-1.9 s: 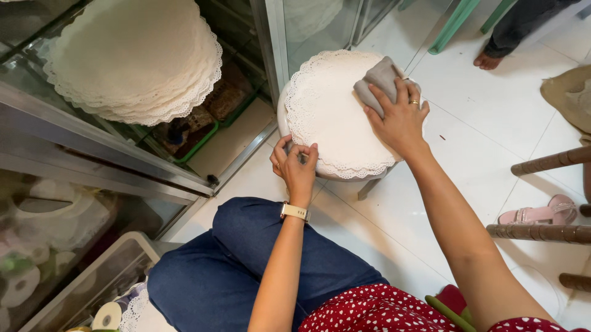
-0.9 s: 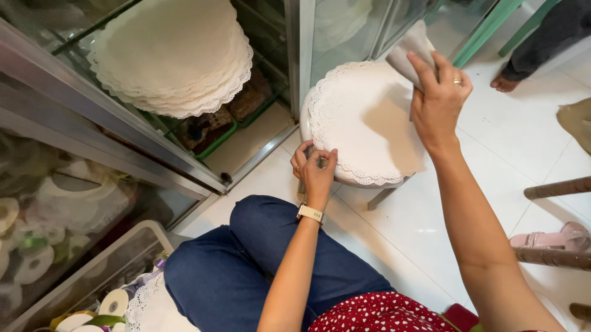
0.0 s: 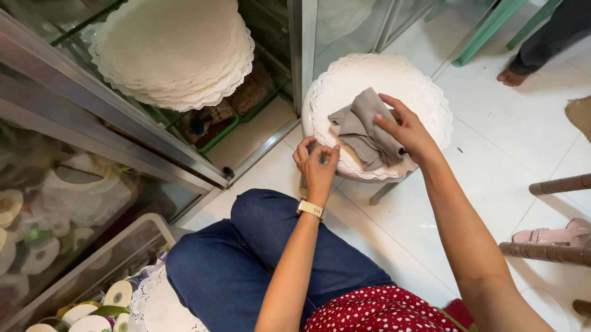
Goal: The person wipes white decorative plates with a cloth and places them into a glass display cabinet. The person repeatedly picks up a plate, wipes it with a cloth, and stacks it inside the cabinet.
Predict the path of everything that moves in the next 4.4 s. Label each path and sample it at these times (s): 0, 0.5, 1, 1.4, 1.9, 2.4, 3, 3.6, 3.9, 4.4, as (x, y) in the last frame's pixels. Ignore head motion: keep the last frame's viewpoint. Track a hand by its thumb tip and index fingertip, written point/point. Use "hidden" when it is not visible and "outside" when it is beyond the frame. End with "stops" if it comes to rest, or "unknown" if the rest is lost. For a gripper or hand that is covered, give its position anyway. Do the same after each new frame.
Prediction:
grey cloth: (368, 129) (365, 120) (373, 117) (384, 100) (395, 84) (402, 67) (336, 116) (349, 75) (365, 64) (422, 60)
white lace-edged paper plate doily: (380, 115) (380, 115) (380, 115) (380, 115) (380, 115) (380, 115) (380, 115) (380, 115) (380, 115) (350, 109)
left hand: (339, 147)/(330, 157) (339, 147)/(331, 157) (339, 147)/(331, 156) (339, 147)/(331, 155) (339, 148)/(331, 156) (339, 148)/(332, 156) (338, 149)/(330, 156) (336, 149)/(329, 157) (335, 149)/(329, 158) (298, 141)/(300, 150)
right hand: (375, 116)/(381, 96) (355, 133)/(359, 111) (346, 140)/(347, 116) (356, 117)/(360, 95) (366, 98)/(373, 77) (394, 80)/(393, 57) (332, 133)/(320, 115) (337, 92)/(333, 70) (360, 76)/(350, 58) (425, 79)/(424, 52)

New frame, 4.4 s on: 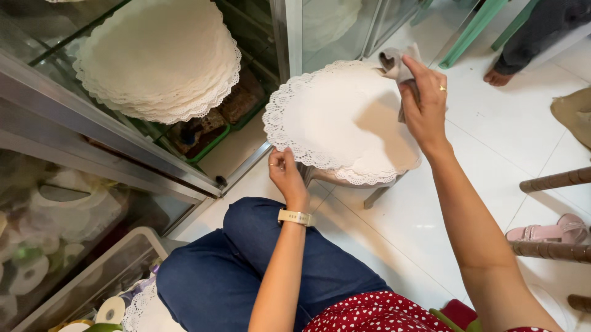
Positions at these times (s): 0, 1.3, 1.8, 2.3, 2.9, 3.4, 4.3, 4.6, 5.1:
grey cloth: (404, 68) outside (415, 88) (364, 114) (373, 94) (422, 60) (378, 118) (307, 149) (307, 149)
white lace-edged paper plate doily: (336, 118) (358, 106) (366, 121) (366, 121) (366, 121) (355, 117) (317, 140) (322, 144) (314, 124)
left hand: (287, 151)/(289, 159) (366, 152)/(379, 150) (363, 171)/(368, 166) (361, 171)/(368, 165) (360, 172)/(366, 167) (346, 173)/(363, 163) (276, 171)/(264, 161) (282, 171)/(268, 159) (264, 166)/(242, 151)
right hand: (408, 86)/(405, 60) (475, 97)/(497, 75) (377, 112)/(374, 96) (350, 135)/(341, 113) (366, 106)/(352, 86) (420, 63)/(422, 36) (370, 104)/(363, 112) (358, 126)/(368, 122) (366, 105)/(369, 103)

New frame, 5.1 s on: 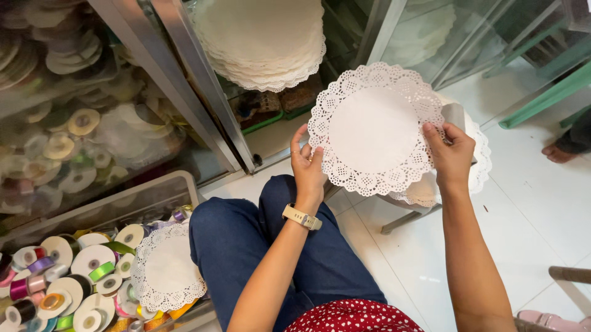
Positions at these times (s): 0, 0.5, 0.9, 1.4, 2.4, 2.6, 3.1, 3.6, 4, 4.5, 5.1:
grey cloth: (452, 118) (452, 118) (452, 118) (452, 118) (452, 118) (452, 118) (452, 118) (431, 126) (444, 127) (441, 127) (433, 128)
white lace-edged paper plate doily: (375, 129) (371, 63) (341, 21) outside outside outside outside hidden hidden hidden hidden
white lace-edged paper plate doily: (443, 161) (443, 161) (443, 161) (443, 161) (443, 161) (443, 161) (443, 161) (443, 161) (443, 161) (443, 161) (420, 138)
left hand: (319, 151)/(304, 131) (312, 111)/(306, 88) (280, 68)/(267, 38) (261, 24)/outside outside outside outside (378, 131)/(386, 115) (383, 167)/(383, 153) (362, 163)/(366, 144) (403, 142)/(403, 139)
right hand: (428, 128)/(431, 128) (430, 72)/(428, 72) (414, 34)/(415, 24) (363, 21)/outside outside outside outside (428, 119)/(435, 102) (405, 139)/(423, 117) (406, 138)/(420, 119) (410, 140)/(410, 122)

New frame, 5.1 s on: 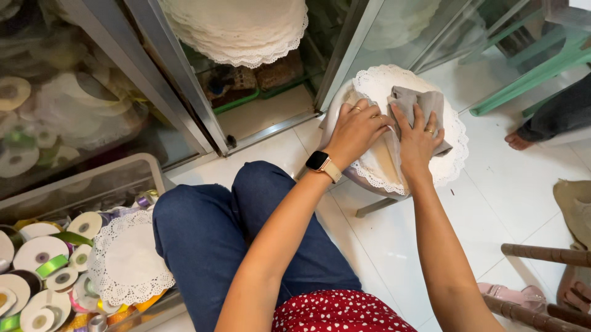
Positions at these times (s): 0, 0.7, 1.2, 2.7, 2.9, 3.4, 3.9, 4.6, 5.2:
grey cloth: (418, 114) (430, 111) (409, 98) (472, 98) (496, 98) (406, 125) (453, 105) (542, 81) outside
white lace-edged paper plate doily: (406, 124) (403, 129) (403, 129) (403, 129) (403, 129) (403, 129) (403, 129) (396, 128) (448, 76)
left hand: (388, 128)/(389, 125) (364, 145)/(351, 125) (359, 151)/(359, 135) (355, 154)/(357, 135) (355, 153)/(357, 135) (354, 152)/(352, 138) (352, 155)/(354, 138) (351, 134)/(350, 123) (429, 112)/(424, 116)
right hand: (393, 126)/(395, 107) (395, 124)/(399, 104) (392, 131)/(373, 113) (448, 119)/(447, 101) (464, 127)/(464, 108) (365, 156)/(365, 135) (408, 135)/(412, 115) (491, 120)/(515, 97) (582, 122)/outside

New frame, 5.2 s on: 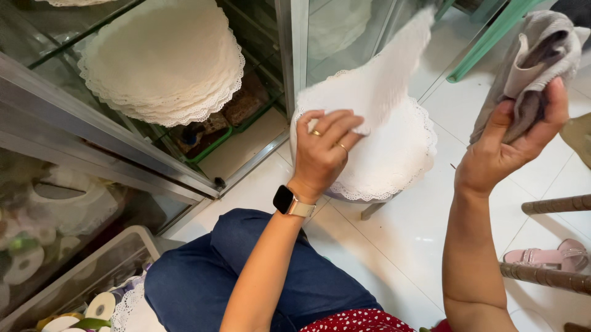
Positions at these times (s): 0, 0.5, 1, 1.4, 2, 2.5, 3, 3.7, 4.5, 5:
grey cloth: (534, 74) (376, 115) (340, 121) (366, 93) (436, 75) (353, 136) (357, 157) stops
white lace-edged paper plate doily: (377, 83) (364, 127) (365, 127) (355, 125) (340, 104) (306, 129) (309, 132) (313, 116) (273, 45) outside
left hand: (365, 128)/(360, 133) (345, 183)/(349, 180) (341, 183)/(348, 181) (339, 184)/(349, 180) (298, 163)/(288, 146) (283, 164)/(267, 146) (285, 164)/(278, 150) (275, 156)/(265, 143) (197, 98)/(186, 84) (111, 37)/(68, 11)
right hand: (512, 102)/(556, 85) (380, 131)/(365, 122) (364, 135)/(344, 125) (390, 107)/(373, 92) (467, 92)/(467, 65) (358, 133)/(366, 123) (333, 108)/(341, 92) (366, 90)/(369, 87) (351, 19)/(353, 16) unknown

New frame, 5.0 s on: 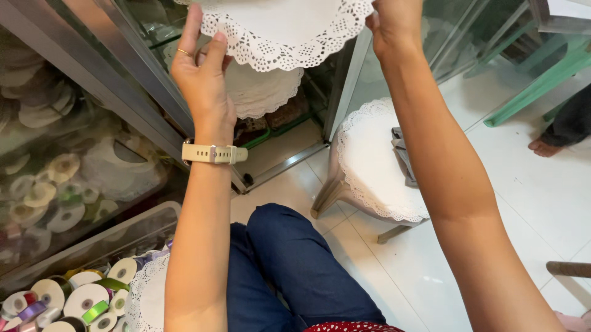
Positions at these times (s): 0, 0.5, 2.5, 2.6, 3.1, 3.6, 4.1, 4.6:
grey cloth: (404, 157) (404, 157) (404, 157) (404, 157) (422, 154) (415, 143) (365, 163) (416, 135)
white lace-edged paper plate doily: (277, 9) outside hidden hidden hidden hidden hidden hidden
left hand: (222, 35)/(194, 10) (210, 30)/(180, 12) (275, 68)/(257, 35) (313, 105)/(313, 82) (342, 166)/(335, 152) (344, 172)/(340, 158) (350, 177)/(346, 167) (349, 179)/(335, 165)

